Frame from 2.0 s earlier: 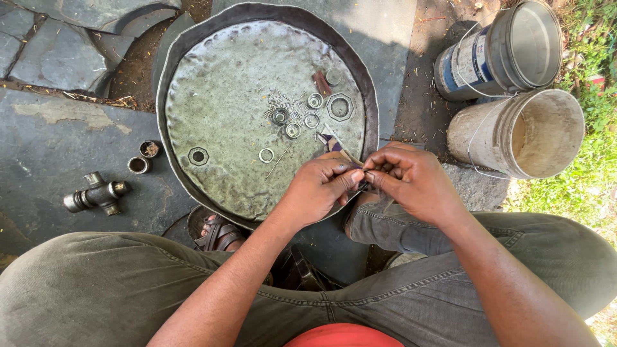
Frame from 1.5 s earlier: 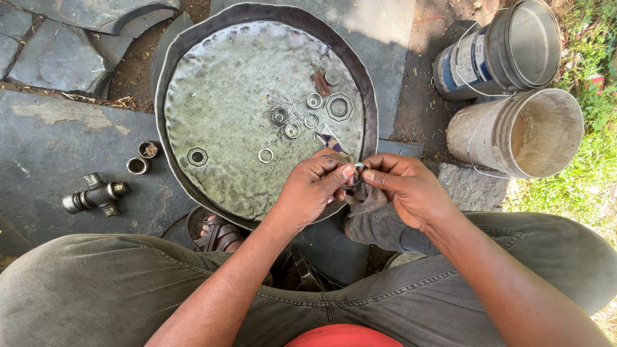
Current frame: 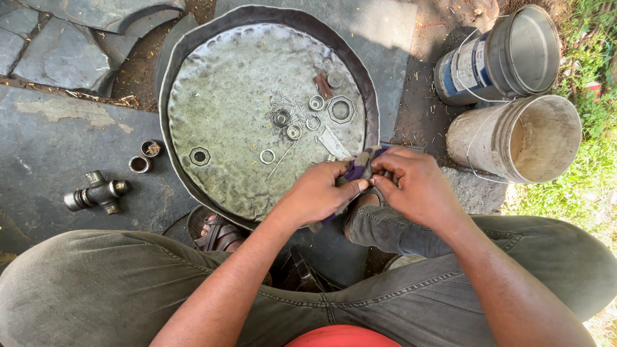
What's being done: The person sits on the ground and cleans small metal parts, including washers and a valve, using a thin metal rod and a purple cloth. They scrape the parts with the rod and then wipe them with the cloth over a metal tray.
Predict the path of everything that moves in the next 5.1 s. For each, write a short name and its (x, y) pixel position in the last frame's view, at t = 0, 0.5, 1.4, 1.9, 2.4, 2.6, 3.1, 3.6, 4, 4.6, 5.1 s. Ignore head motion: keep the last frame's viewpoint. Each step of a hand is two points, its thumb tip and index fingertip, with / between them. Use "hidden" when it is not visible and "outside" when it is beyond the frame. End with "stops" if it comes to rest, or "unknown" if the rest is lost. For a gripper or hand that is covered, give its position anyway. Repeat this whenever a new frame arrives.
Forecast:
purple and grey striped cloth: (355, 172) (350, 185) (348, 193) (347, 193) (347, 194) (347, 192) (348, 191) (345, 195) (344, 197) (340, 202) (343, 197)
shiny metal ring: (372, 180) (367, 176) (366, 172) (366, 182) (365, 175) (364, 172) (360, 170) (361, 173) (360, 175) (357, 191) (358, 183)
left hand: (364, 184)/(356, 188) (361, 176)/(358, 177) (357, 176)/(359, 180) (363, 185)/(354, 188) (359, 174)/(360, 178) (356, 170)/(358, 175) (353, 167)/(357, 171) (354, 166)/(354, 173) (354, 168)/(352, 174) (354, 174)/(358, 183) (351, 169)/(358, 177)
right hand: (375, 179)/(377, 168) (373, 175)/(375, 169) (374, 174)/(370, 169) (371, 184)/(369, 177) (372, 177)/(368, 171) (373, 174)/(368, 169) (374, 173)/(368, 168) (371, 176)/(366, 171) (369, 178)/(370, 172) (366, 183)/(364, 177) (368, 177)/(370, 173)

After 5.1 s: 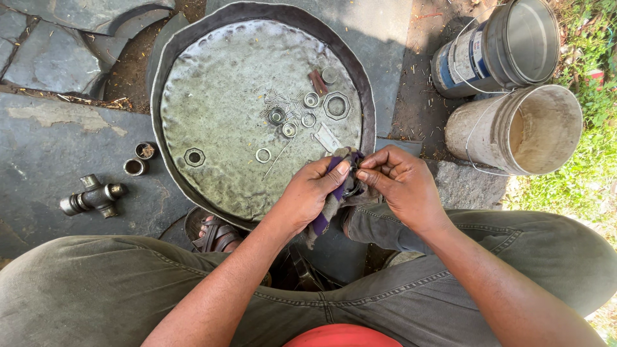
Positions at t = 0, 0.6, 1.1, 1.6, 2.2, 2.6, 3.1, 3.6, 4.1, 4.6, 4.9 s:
purple and grey striped cloth: (339, 195) (341, 192) (339, 196) (336, 191) (339, 199) (351, 183) (347, 181) (342, 208) (308, 302) (275, 292) (284, 279)
shiny metal ring: (354, 179) (357, 173) (355, 183) (351, 175) (346, 182) (361, 172) (354, 166) (351, 186) (332, 271) (298, 278) (304, 258)
left hand: (345, 166)/(354, 173) (348, 169)/(352, 179) (351, 174)/(341, 183) (343, 168)/(340, 182) (338, 174)/(338, 182) (356, 169)/(359, 165) (347, 164)/(350, 153) (342, 186)/(345, 185) (330, 270)/(320, 270) (294, 269)/(291, 271) (299, 251)/(306, 253)
right hand: (364, 174)/(366, 169) (368, 173)/(361, 165) (364, 179)/(359, 171) (362, 175)/(355, 167) (359, 175)/(353, 171) (375, 166)/(375, 158) (367, 163)/(364, 157) (364, 183)/(357, 174) (344, 273)/(341, 258) (308, 280)/(307, 269) (315, 259)/(315, 252)

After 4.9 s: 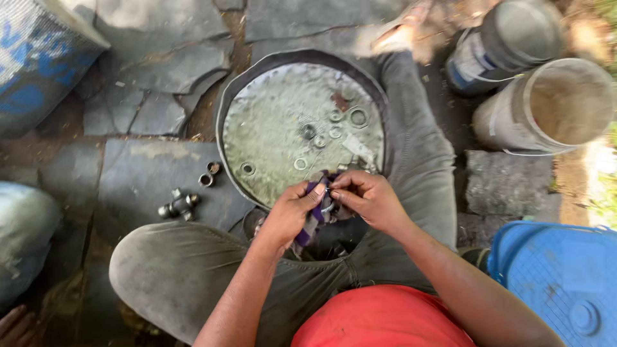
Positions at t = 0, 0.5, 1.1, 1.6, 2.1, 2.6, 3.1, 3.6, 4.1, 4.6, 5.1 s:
purple and grey striped cloth: (316, 214) (312, 217) (312, 209) (312, 215) (315, 211) (312, 204) (310, 199) (308, 199) (309, 200) stops
shiny metal ring: (328, 198) (319, 205) (313, 195) (319, 202) (318, 194) (306, 182) (305, 179) (303, 178) (302, 181) (314, 188) (317, 190)
left hand: (322, 191)/(330, 196) (314, 189)/(323, 199) (304, 186)/(314, 192) (315, 189)/(321, 201) (309, 186)/(314, 195) (293, 176)/(304, 174) (287, 173)/(299, 171) (286, 173)/(295, 171) (287, 175)/(296, 175) (306, 182)/(311, 189) (311, 182)/(312, 194)
right hand: (336, 197)/(335, 192) (325, 200)/(327, 198) (322, 192)/(321, 189) (324, 196)/(323, 193) (326, 192)/(327, 188) (336, 185)/(337, 179) (342, 182)/(339, 171) (326, 202)/(323, 187) (341, 190)/(343, 184) (336, 181)/(333, 173) (327, 187)/(324, 178)

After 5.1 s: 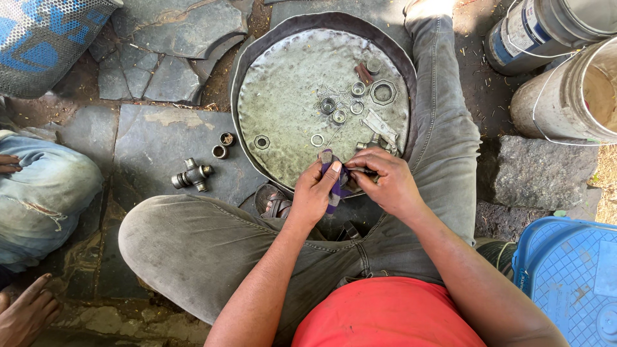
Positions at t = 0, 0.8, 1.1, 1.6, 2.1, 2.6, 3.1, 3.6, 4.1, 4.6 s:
purple and grey striped cloth: (335, 188) (318, 173) (315, 177) (338, 189) (335, 194) (332, 197) (334, 196) (338, 199) (340, 199) (334, 199)
shiny metal ring: (343, 174) (299, 155) (295, 156) (335, 172) (341, 175) (341, 177) (344, 180) (345, 182) (348, 186) (343, 184)
left hand: (338, 166)/(336, 177) (279, 145)/(293, 140) (278, 146)/(290, 146) (326, 162)/(331, 172) (334, 164)/(336, 179) (333, 163)/(341, 174) (336, 164)/(343, 178) (338, 166)/(346, 179) (343, 173)/(341, 186) (336, 168)/(344, 179)
right hand: (354, 174)/(352, 164) (378, 177)/(369, 167) (379, 177)/(377, 171) (362, 172)/(361, 168) (346, 171)/(347, 161) (348, 179)/(347, 168) (351, 178)/(353, 171) (354, 178)/(349, 166) (355, 178)/(355, 172) (349, 183)/(351, 174)

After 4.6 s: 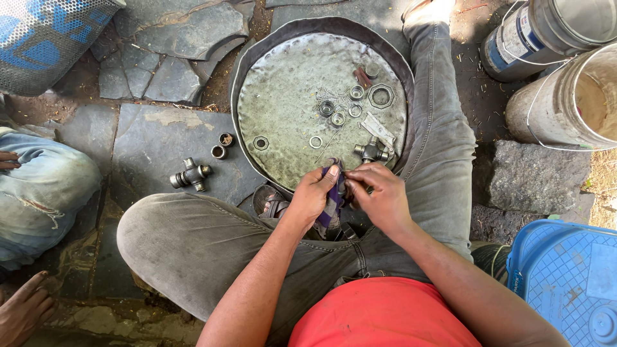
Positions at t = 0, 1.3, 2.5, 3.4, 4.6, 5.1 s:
purple and grey striped cloth: (334, 199) (346, 199) (337, 196) (341, 195) (340, 194) (348, 198)
shiny metal ring: (342, 183) (352, 185) (348, 181) (352, 182) (349, 181) (353, 191)
left hand: (335, 168)/(343, 179) (348, 179)/(336, 188) (344, 175)/(347, 180) (346, 179)/(349, 182) (343, 175)/(346, 179) (350, 187)/(338, 188)

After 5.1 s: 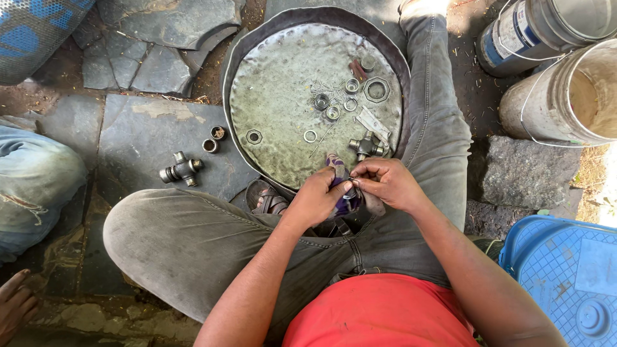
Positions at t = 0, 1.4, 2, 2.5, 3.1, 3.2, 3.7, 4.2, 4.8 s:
purple and grey striped cloth: (346, 196) (336, 193) (329, 192) (327, 179) (339, 163) (334, 168) (339, 177) (334, 189) (331, 187)
shiny metal ring: (351, 188) (346, 181) (336, 173) (331, 161) (348, 172) (348, 174) (347, 181) (345, 176) (339, 169)
left hand: (349, 184)/(336, 185) (343, 175)/(343, 179) (331, 168)/(335, 170) (319, 157)/(326, 160) (343, 170)/(337, 173) (344, 172)/(336, 174) (344, 175)/(331, 178) (338, 174)/(333, 175) (334, 170)/(331, 170)
right hand: (358, 182)/(354, 176) (358, 175)/(355, 169) (348, 176)/(349, 168) (372, 172)/(365, 163) (354, 175)/(348, 158) (351, 176)/(343, 157) (354, 177)/(351, 168) (350, 176)/(349, 168) (347, 174)/(346, 165)

